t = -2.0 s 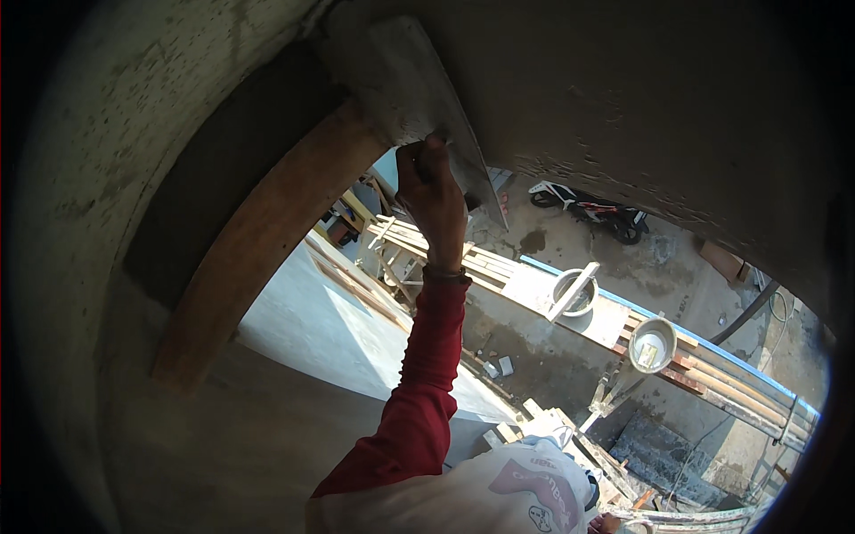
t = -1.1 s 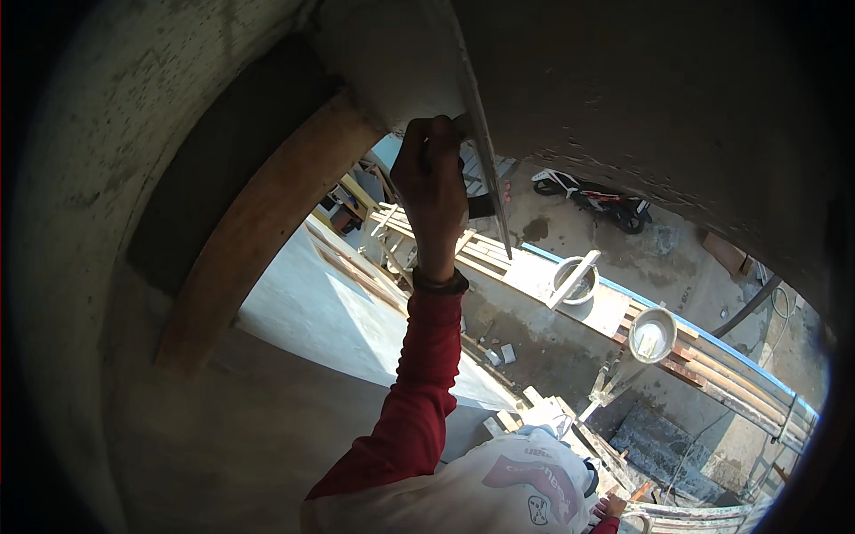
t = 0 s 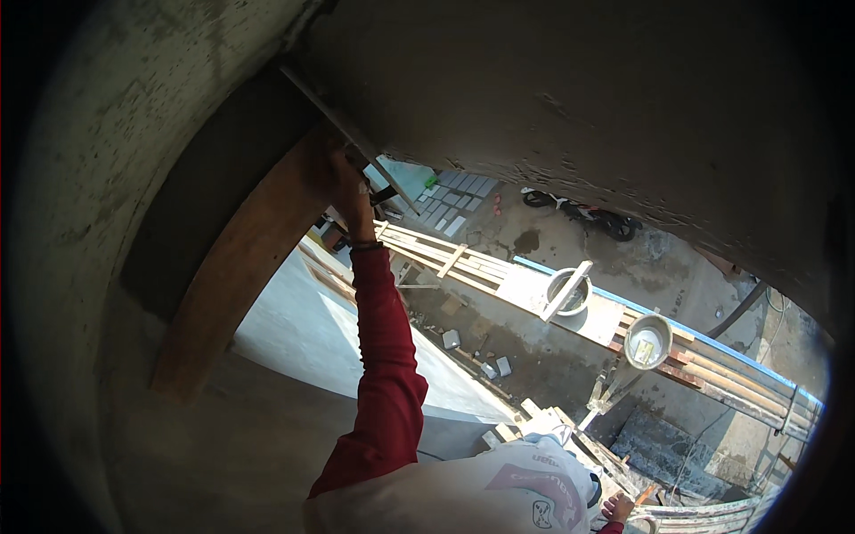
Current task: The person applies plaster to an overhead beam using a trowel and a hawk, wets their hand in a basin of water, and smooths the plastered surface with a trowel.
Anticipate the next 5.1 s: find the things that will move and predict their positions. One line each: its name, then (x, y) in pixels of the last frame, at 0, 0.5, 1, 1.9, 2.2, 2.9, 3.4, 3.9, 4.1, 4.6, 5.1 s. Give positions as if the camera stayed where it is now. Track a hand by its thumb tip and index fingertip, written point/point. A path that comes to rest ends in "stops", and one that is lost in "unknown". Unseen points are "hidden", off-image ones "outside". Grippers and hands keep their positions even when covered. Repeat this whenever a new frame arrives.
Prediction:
rectangular steel plastering trowel: (350, 140) (482, 147) (364, 139) (368, 126) (376, 125) (708, 214) (690, 269) (366, 120) (363, 127) (821, 320) (388, 143)
left hand: (341, 147)/(351, 145) (451, 149)/(463, 166) (349, 144)/(361, 148) (343, 130)/(354, 131) (362, 122)/(379, 130) (635, 239)/(603, 248) (642, 251)/(619, 244) (350, 123)/(361, 121) (364, 123)/(374, 122) (796, 306)/(771, 303) (385, 154)/(384, 167)
right hand: (621, 495)/(619, 494) (619, 496)/(617, 496) (627, 488)/(624, 490) (620, 496)/(617, 496) (614, 499)/(611, 500) (632, 488)/(627, 489) (616, 507)/(611, 509) (620, 497)/(616, 500) (619, 500)/(616, 500) (638, 479)/(634, 479) (615, 520)/(610, 520)

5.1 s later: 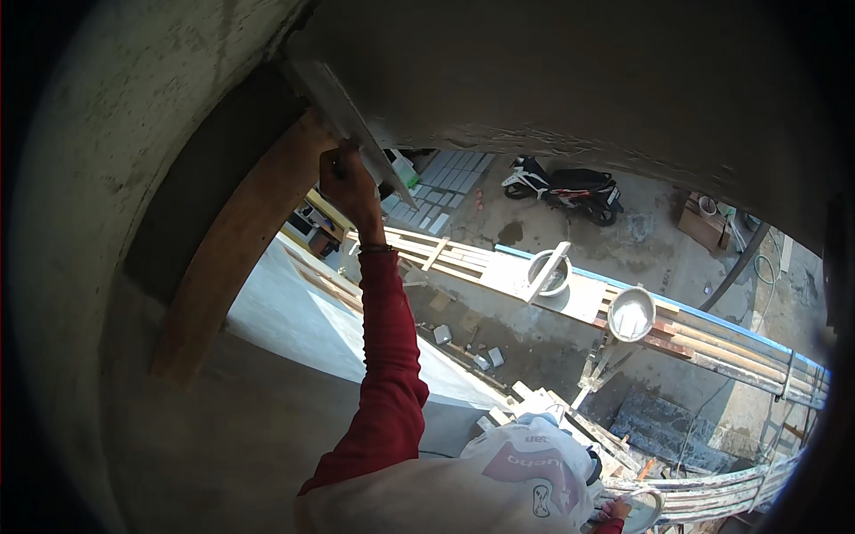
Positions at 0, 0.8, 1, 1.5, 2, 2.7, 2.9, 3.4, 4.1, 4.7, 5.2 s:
rectangular steel plastering trowel: (354, 133) (345, 134) (357, 129) (804, 248) (338, 141) (433, 105) (649, 116) hidden (716, 215) (701, 172) (363, 117)
left hand: (352, 142)/(353, 155) (331, 139)/(342, 147) (344, 132)/(357, 143) (786, 239)/(752, 227) (327, 151)/(340, 159) (405, 111)/(425, 130) (610, 128)/(597, 155) (782, 423)/(777, 398) (674, 265)/(646, 212) (678, 192)/(656, 178) (344, 120)/(364, 136)
right hand: (620, 496)/(615, 497) (617, 456)/(613, 457) (612, 467)/(608, 467) (638, 454)/(634, 456) (617, 492)/(614, 493) (630, 456)/(628, 458) (638, 453)/(635, 454) (687, 490)/(684, 482) (647, 448)/(653, 446) (662, 413)/(668, 406) (679, 414)/(684, 408)

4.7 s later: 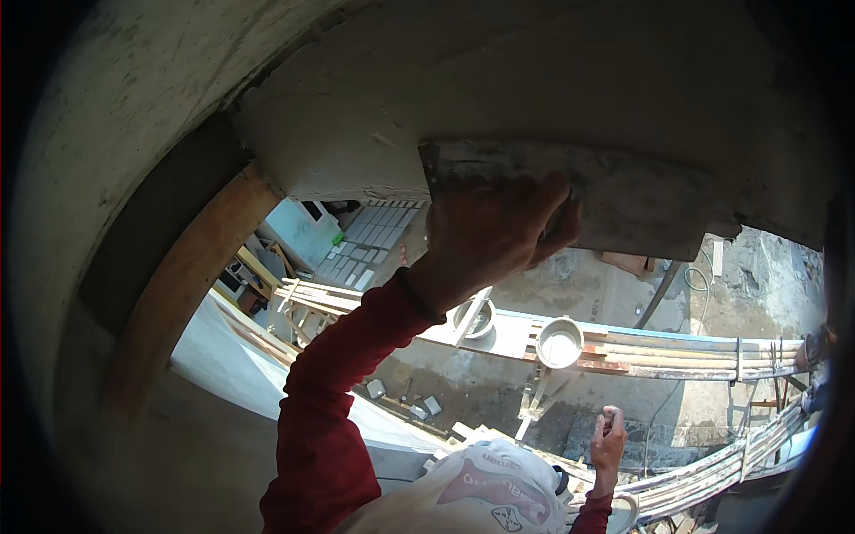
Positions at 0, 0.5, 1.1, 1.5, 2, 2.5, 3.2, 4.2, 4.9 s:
rectangular steel plastering trowel: (581, 196) (299, 172) (671, 151) (664, 218) (499, 212) (281, 177) (687, 192) (280, 188) (395, 156)
left hand: (563, 216)/(541, 208) (283, 174)/(299, 190) (644, 172)/(624, 196) (607, 227)/(578, 236) (455, 208)/(434, 210) (267, 180)/(277, 191) (680, 197)/(647, 198) (270, 194)/(282, 207) (370, 159)/(386, 184)
right hand: (602, 418)/(607, 410) (621, 415)/(624, 409) (619, 409)/(623, 401) (626, 420)/(631, 414) (631, 421)/(636, 415) (614, 421)/(619, 415) (616, 407)/(622, 402) (604, 415)/(610, 411) (600, 419)/(606, 412)

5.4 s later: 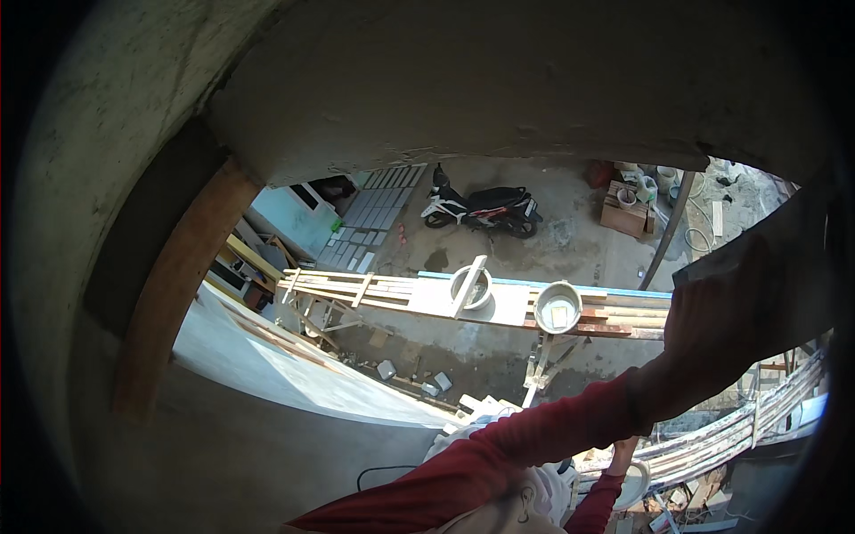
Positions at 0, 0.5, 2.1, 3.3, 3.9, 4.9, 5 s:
rectangular steel plastering trowel: (775, 274) (720, 345) (497, 216) (456, 72) (816, 360) (780, 132) (724, 110)
left hand: (791, 275)/(752, 267) (691, 394)/(694, 381) (520, 358)/(525, 353) (503, 353)/(508, 350) (507, 387)/(508, 385) (491, 416)/(492, 422) (481, 419)/(483, 425)
right hand: (633, 408)/(636, 403) (676, 419)/(693, 410) (455, 287)/(472, 259) (412, 169)/(455, 124) (765, 368)/(766, 377) (765, 202)/(795, 177) (736, 173)/(762, 135)

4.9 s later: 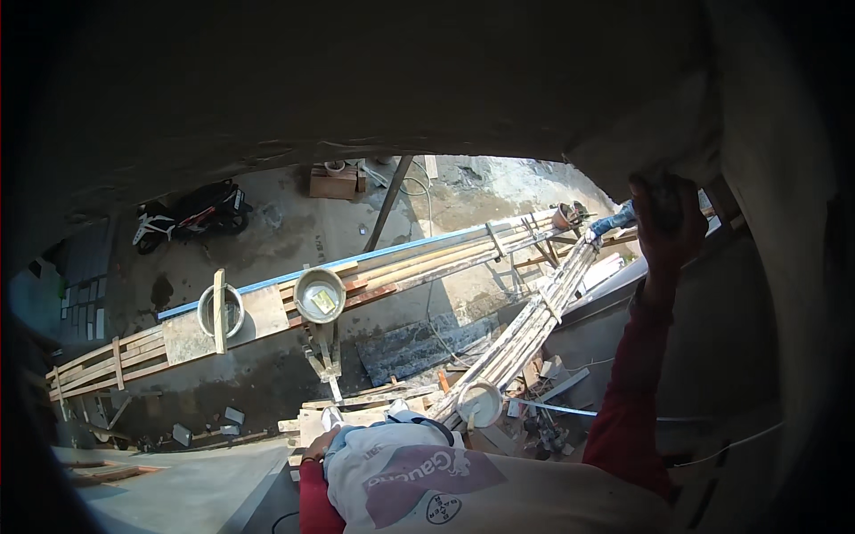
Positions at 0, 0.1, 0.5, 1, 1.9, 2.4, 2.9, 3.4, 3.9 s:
rectangular steel plastering trowel: (655, 147) (620, 126) (586, 78) (588, 100) (565, 132) (609, 162) (504, 108) (523, 87) (585, 145)
left hand: (336, 429)/(338, 433) (329, 438)/(332, 440) (320, 447)/(319, 452) (309, 413)/(309, 416) (315, 417)/(315, 420) (307, 414)/(308, 416) (308, 409)/(307, 411) (314, 419)/(313, 423) (304, 414)/(303, 416)
right hand: (631, 185)/(661, 175) (617, 169)/(654, 154) (609, 129)/(642, 110) (600, 140)/(627, 122) (493, 243)/(499, 214) (579, 193)/(586, 182) (570, 166)/(600, 117) (467, 246)/(516, 170) (557, 193)/(564, 178)

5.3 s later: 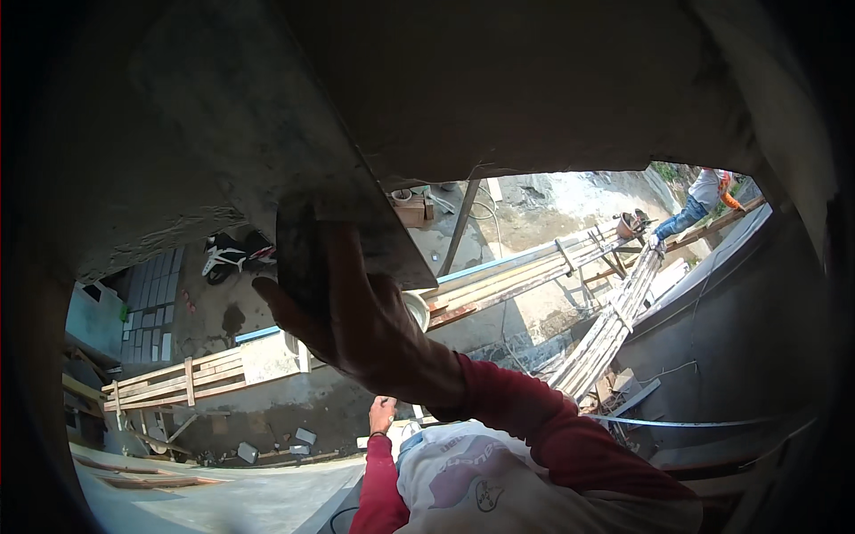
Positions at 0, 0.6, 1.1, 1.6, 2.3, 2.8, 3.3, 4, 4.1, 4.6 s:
rectangular steel plastering trowel: (287, 160) (690, 159) (240, 165) (185, 248) (664, 156) (292, 139) outside (125, 262) (204, 211) (655, 163)
left hand: (395, 398)/(389, 398) (383, 450)/(382, 455) (399, 404)/(392, 404) (387, 412)/(381, 412) (378, 455)/(377, 457) (427, 434)/(421, 441) (401, 452)/(397, 452) (393, 431)/(390, 434) (394, 437)/(392, 439) (394, 453)/(392, 455)
right hand: (271, 311)/(315, 218) (666, 202)/(678, 185) (333, 229)/(284, 150) (223, 352)/(229, 295) (643, 189)/(664, 175) (364, 237)/(360, 121) (292, 111)/outside (135, 356)/(143, 289) (202, 335)/(225, 255) (642, 199)/(638, 189)

